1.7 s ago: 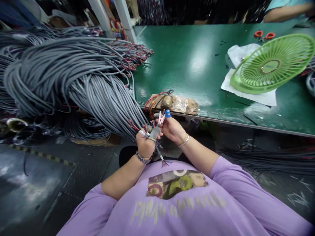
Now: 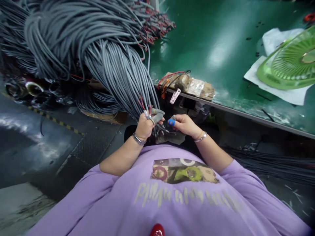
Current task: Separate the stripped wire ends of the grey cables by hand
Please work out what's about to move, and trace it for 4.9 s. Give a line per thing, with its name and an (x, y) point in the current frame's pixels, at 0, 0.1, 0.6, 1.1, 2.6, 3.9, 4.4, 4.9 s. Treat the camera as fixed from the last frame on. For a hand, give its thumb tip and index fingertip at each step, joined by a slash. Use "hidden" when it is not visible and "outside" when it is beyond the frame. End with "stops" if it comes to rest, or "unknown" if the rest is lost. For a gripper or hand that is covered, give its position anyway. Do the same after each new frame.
grey cables with stripped wire ends: (154, 119) (155, 118) (159, 121) (166, 122) (161, 118) (158, 114) (164, 110) (164, 111)
left hand: (163, 114)/(161, 114) (165, 116)/(162, 111) (165, 122)/(166, 112) (173, 125)/(169, 124) (168, 116)/(167, 122) (163, 111)/(160, 117) (172, 106)/(169, 112) (172, 108)/(169, 114)
right hand: (168, 121)/(172, 127) (172, 114)/(172, 120) (175, 113)/(175, 114) (170, 116)/(174, 118) (167, 111)/(170, 114) (183, 98)/(173, 110) (181, 85)/(170, 96) (183, 85)/(170, 96)

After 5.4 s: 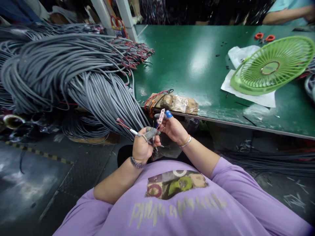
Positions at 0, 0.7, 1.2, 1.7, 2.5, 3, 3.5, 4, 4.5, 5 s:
grey cables with stripped wire ends: (151, 133) (152, 131) (151, 132) (152, 135) (155, 138) (153, 134) stops
left hand: (156, 130)/(154, 133) (158, 128)/(157, 131) (156, 128)/(155, 131) (158, 131)/(157, 136) (161, 135)/(159, 143) (160, 130)/(159, 136) (164, 128)/(160, 134) (160, 129)/(159, 135) stops
right hand: (165, 110)/(158, 118) (168, 107)/(158, 117) (165, 106)/(159, 115) (171, 107)/(157, 116) (158, 130)/(162, 132) (168, 108)/(160, 119) (166, 105)/(159, 117) (165, 110)/(160, 117) (167, 110)/(163, 119) (169, 106)/(161, 116)

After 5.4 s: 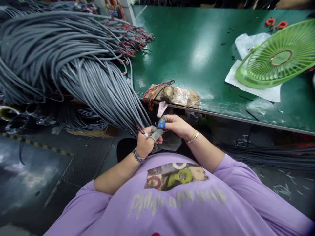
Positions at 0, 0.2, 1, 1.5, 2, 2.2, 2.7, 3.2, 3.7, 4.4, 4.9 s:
grey cables with stripped wire ends: (155, 134) (156, 135) (153, 133) (152, 133) (150, 131) (151, 129) (153, 125) (153, 124) (152, 129) (153, 125) (153, 129)
left hand: (162, 131)/(160, 137) (165, 135)/(162, 138) (159, 130)/(159, 135) (159, 129)/(158, 134) (157, 128)/(158, 133) (158, 127)/(159, 132) (160, 123)/(161, 129) (160, 123)/(161, 128) (160, 127)/(160, 133) (161, 122)/(160, 127) (160, 126)/(159, 131)
right hand: (159, 126)/(161, 127) (160, 129)/(162, 130) (159, 127)/(162, 128) (156, 126)/(160, 127) (168, 112)/(165, 120) (168, 102)/(158, 114) (168, 100)/(156, 110) (168, 97)/(157, 108) (168, 101)/(158, 110) (167, 98)/(158, 109) (171, 99)/(159, 110)

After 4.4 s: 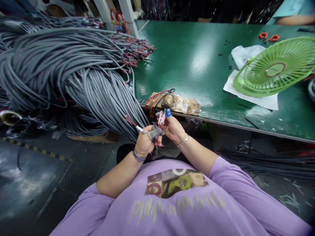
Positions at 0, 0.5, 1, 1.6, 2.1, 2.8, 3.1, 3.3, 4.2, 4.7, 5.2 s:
left hand: (161, 129)/(161, 134) (161, 133)/(160, 138) (160, 131)/(160, 136) (162, 129)/(161, 135) (160, 130)/(159, 136) (161, 128)/(159, 133) (160, 131)/(159, 135) (159, 131)/(159, 135) (162, 127)/(160, 132) (158, 135)/(157, 141) (160, 136)/(158, 142)
right hand: (168, 106)/(159, 116) (172, 107)/(160, 117) (166, 111)/(160, 119) (168, 106)/(158, 116) (166, 111)/(161, 117) (168, 106)/(159, 115) (171, 107)/(160, 117) (166, 111)/(161, 117) (165, 110)/(161, 116) (167, 120)/(162, 130) (162, 133)/(162, 133)

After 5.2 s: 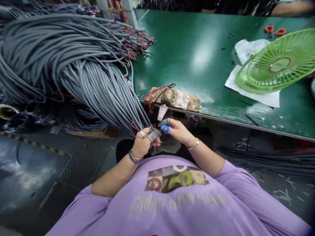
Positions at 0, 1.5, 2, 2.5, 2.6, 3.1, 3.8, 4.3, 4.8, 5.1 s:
grey cables with stripped wire ends: (153, 134) (150, 134) (148, 134) (151, 128) (152, 127) (154, 128) (151, 127) (152, 127) (150, 131) (150, 128)
left hand: (159, 132)/(157, 138) (155, 131)/(155, 137) (154, 130)/(154, 135) (158, 124)/(159, 129) (159, 123)/(160, 128) (160, 125)/(159, 131) (158, 123)/(158, 128) (160, 124)/(159, 129) (155, 127)/(155, 131) (156, 123)/(156, 127)
right hand: (161, 129)/(161, 128) (155, 127)/(159, 129) (156, 129)/(160, 131) (168, 102)/(158, 111) (167, 103)/(158, 112) (170, 101)/(159, 111) (168, 104)/(158, 114) (169, 100)/(158, 111) (168, 103)/(158, 111) (166, 104)/(158, 112)

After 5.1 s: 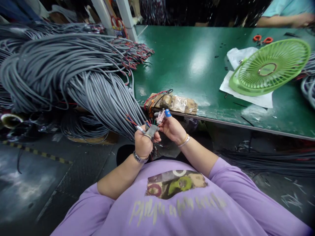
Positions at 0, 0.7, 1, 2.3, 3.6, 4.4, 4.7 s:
grey cables with stripped wire ends: (150, 131) (149, 133) (148, 128) (148, 139) (154, 148) (153, 146) (153, 145)
left hand: (155, 126)/(156, 130) (153, 129)/(153, 133) (154, 122)/(151, 126) (153, 134)/(161, 135) (164, 145)/(163, 149) (162, 144)/(158, 145) (160, 142)/(157, 145)
right hand: (165, 109)/(157, 116) (168, 107)/(157, 116) (163, 107)/(157, 116) (169, 120)/(166, 124) (163, 143)/(168, 144) (153, 142)/(158, 140) (157, 138)/(159, 138)

